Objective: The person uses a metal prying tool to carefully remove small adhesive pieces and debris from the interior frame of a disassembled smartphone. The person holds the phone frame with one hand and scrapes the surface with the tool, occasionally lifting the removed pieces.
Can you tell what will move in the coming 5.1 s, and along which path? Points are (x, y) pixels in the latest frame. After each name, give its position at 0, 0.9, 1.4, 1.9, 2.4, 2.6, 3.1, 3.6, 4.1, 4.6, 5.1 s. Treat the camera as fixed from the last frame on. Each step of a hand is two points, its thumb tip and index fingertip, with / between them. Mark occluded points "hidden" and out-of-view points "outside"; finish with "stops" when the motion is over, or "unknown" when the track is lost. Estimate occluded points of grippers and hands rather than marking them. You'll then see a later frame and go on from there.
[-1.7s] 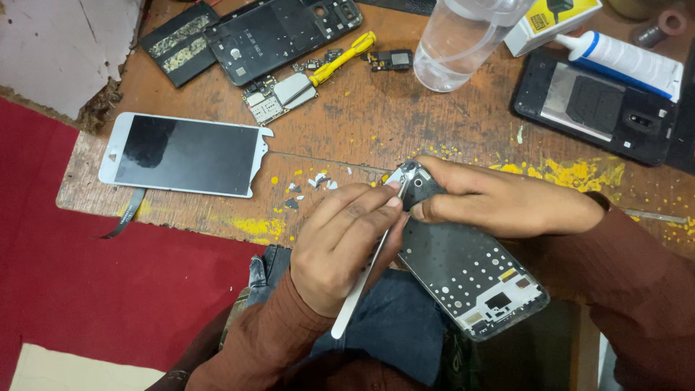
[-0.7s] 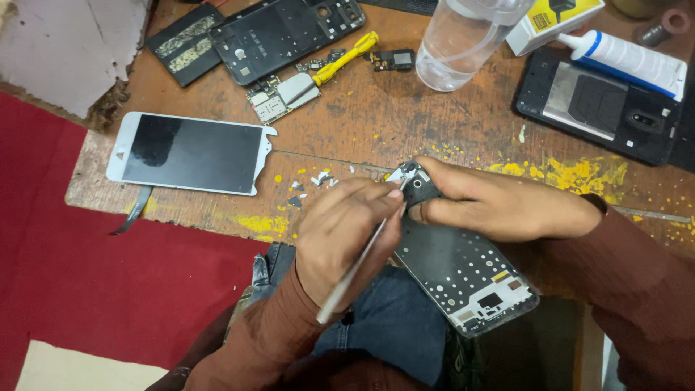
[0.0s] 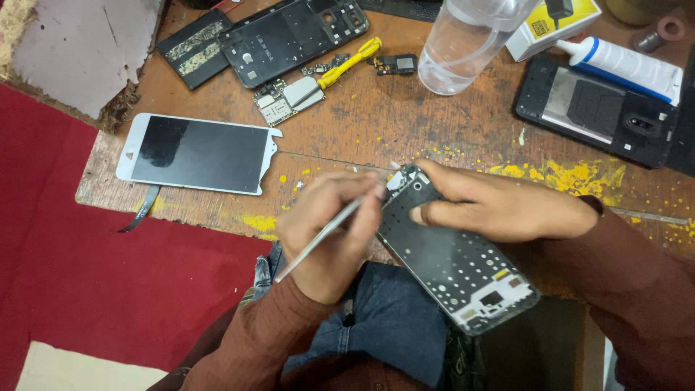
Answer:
metal tweezers: (332, 226) (319, 238) (299, 226) (302, 225) (307, 237) (308, 240) (301, 242) (315, 248) (359, 233) (359, 231) (363, 257)
black perforated phone frame: (453, 251) (455, 253) (441, 247) (454, 219) (445, 221) (445, 221) (445, 221) (445, 221) (456, 217) (459, 219) (462, 223)
left hand: (374, 191)/(369, 178) (339, 207)/(342, 183) (342, 196)/(326, 184) (344, 201)/(333, 190) (355, 210)/(338, 200) (358, 210)/(340, 199) (354, 211)/(333, 202) (357, 221)/(345, 207) (392, 212)/(385, 195) (390, 211)/(386, 195) (384, 217)/(397, 191)
right hand: (416, 215)/(407, 197) (421, 218)/(408, 210) (414, 225)/(414, 195) (428, 192)/(443, 144) (381, 196)/(370, 174) (388, 202)/(370, 178) (382, 191)/(374, 174) (428, 179)/(423, 139) (434, 227)/(436, 170) (432, 225)/(428, 169) (429, 227)/(422, 172)

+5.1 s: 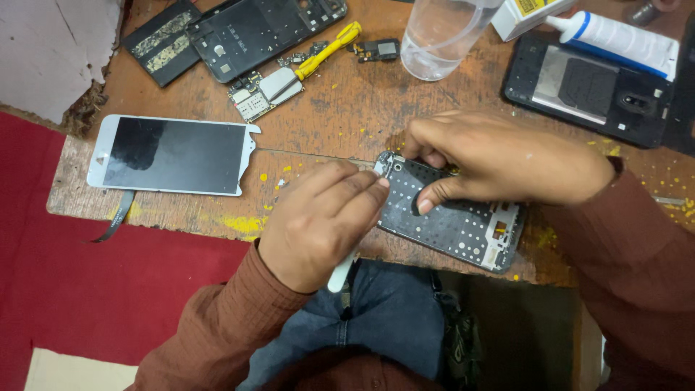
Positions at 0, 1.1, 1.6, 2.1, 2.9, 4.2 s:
metal tweezers: (352, 252) (336, 195) (330, 191) (357, 258) (341, 201) (287, 214)
left hand: (372, 209)/(383, 182) (372, 184)/(373, 169) (368, 184)/(369, 170) (371, 217)/(385, 186) (374, 185)/(377, 172) (324, 185)/(319, 175)

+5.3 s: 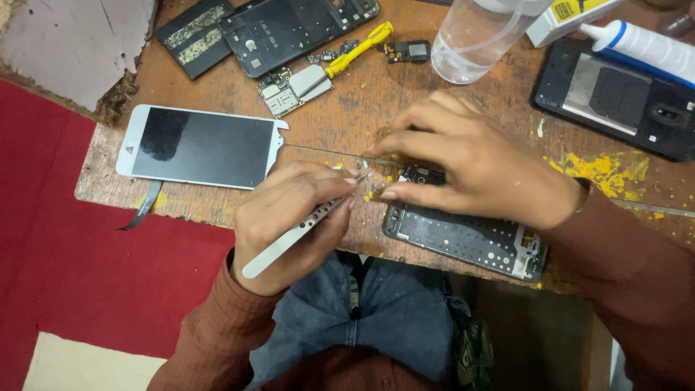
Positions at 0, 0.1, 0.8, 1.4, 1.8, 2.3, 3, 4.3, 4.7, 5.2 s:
metal tweezers: (307, 223) (305, 227) (298, 227) (327, 265) (360, 273) (371, 273) (375, 259) (380, 255) stops
black perforated phone frame: (465, 224) (465, 224) (465, 224) (465, 224) (466, 224) (467, 226) (466, 235) (461, 239) (463, 237) (463, 233)
left hand: (346, 201)/(346, 182) (348, 202)/(348, 184) (345, 203)/(341, 187) (369, 233)/(360, 212) (385, 245)/(380, 227) (393, 246)/(388, 230) (395, 230)/(390, 214) (404, 225)/(392, 214) stops
right hand: (394, 202)/(381, 157) (382, 198)/(371, 164) (380, 181)/(379, 161) (451, 219)/(426, 143) (437, 252)/(415, 155) (436, 250)/(423, 163) (427, 220)/(465, 191) (425, 215)/(442, 197) (420, 217)/(430, 194) (422, 216)/(429, 192)

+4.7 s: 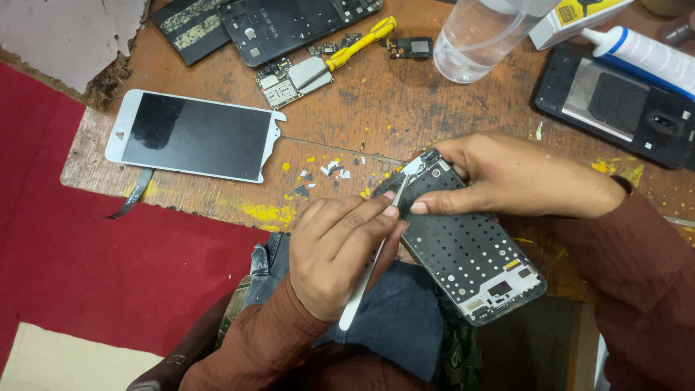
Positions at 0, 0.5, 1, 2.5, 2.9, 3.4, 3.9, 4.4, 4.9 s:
metal tweezers: (376, 253) (378, 256) (381, 251) (371, 252) (357, 250) (360, 248) (371, 253) (383, 254) (378, 254)
black perforated phone frame: (459, 238) (459, 234) (458, 233) (467, 233) (493, 226) (503, 227) (499, 229) (491, 231) (490, 233)
right hand: (416, 217)/(427, 194) (418, 216)/(426, 192) (422, 212)/(430, 169) (416, 208)/(446, 181) (443, 200)/(432, 194) (453, 202)/(442, 200) (438, 202)/(434, 194) (432, 202)/(423, 193) (429, 205)/(426, 194)

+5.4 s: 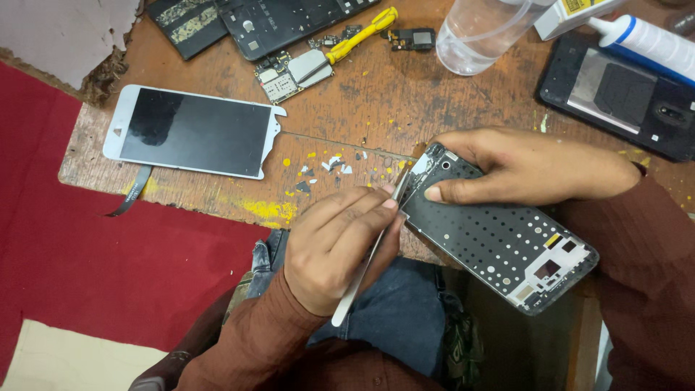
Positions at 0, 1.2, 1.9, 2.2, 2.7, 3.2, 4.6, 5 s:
metal tweezers: (371, 250) (372, 253) (379, 250) (384, 259) (369, 261) (376, 259) (378, 257) (361, 245)
black perforated phone frame: (495, 227) (497, 227) (507, 232) (510, 237) (505, 241) (507, 240) (497, 238) (490, 234)
left hand: (396, 217)/(389, 206) (400, 219)/(392, 209) (396, 225)/(402, 205) (397, 232)/(404, 210) (399, 227)/(398, 211) (392, 235)/(400, 214) (387, 226)/(400, 206) (388, 212)/(389, 199)
right hand: (436, 197)/(430, 190) (437, 200)/(435, 194) (440, 200)/(429, 196) (438, 205)/(431, 206) (440, 210)/(420, 207) (442, 211)/(421, 207) (430, 205)/(421, 200) (423, 202)/(415, 197)

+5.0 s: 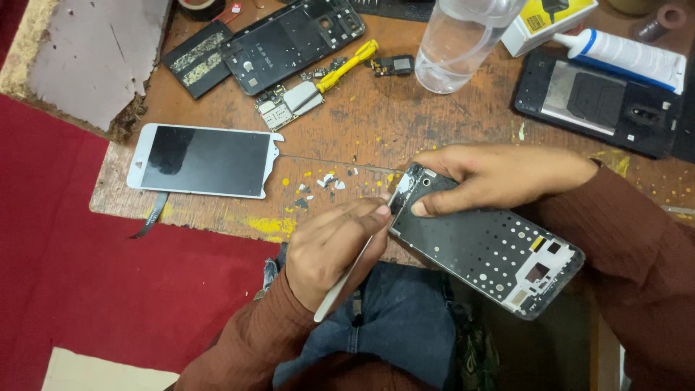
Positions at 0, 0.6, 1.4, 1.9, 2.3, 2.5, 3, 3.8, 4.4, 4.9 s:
metal tweezers: (358, 255) (341, 253) (349, 262) (318, 241) (361, 233) (368, 255) (377, 261) (373, 273) (361, 257) (361, 252)
black perforated phone frame: (483, 240) (484, 238) (482, 203) (454, 193) (486, 215) (492, 221) (498, 227) (466, 240) (456, 233) (447, 235)
left hand: (383, 224)/(381, 211) (367, 218)/(362, 207) (367, 238)/(367, 211) (352, 217)/(349, 190) (384, 215)/(382, 184) (388, 232)/(384, 211) (393, 239)/(390, 227) (387, 265)/(382, 236) (372, 257)/(362, 256) (375, 251)/(365, 242)
right hand: (417, 213)/(411, 209) (417, 215)/(414, 213) (462, 203)/(439, 184) (446, 157)/(436, 136) (448, 185)/(424, 177) (441, 192)/(420, 186) (438, 197)/(422, 199) (423, 221)/(404, 170) (412, 213)/(419, 175) (411, 207)/(415, 175)

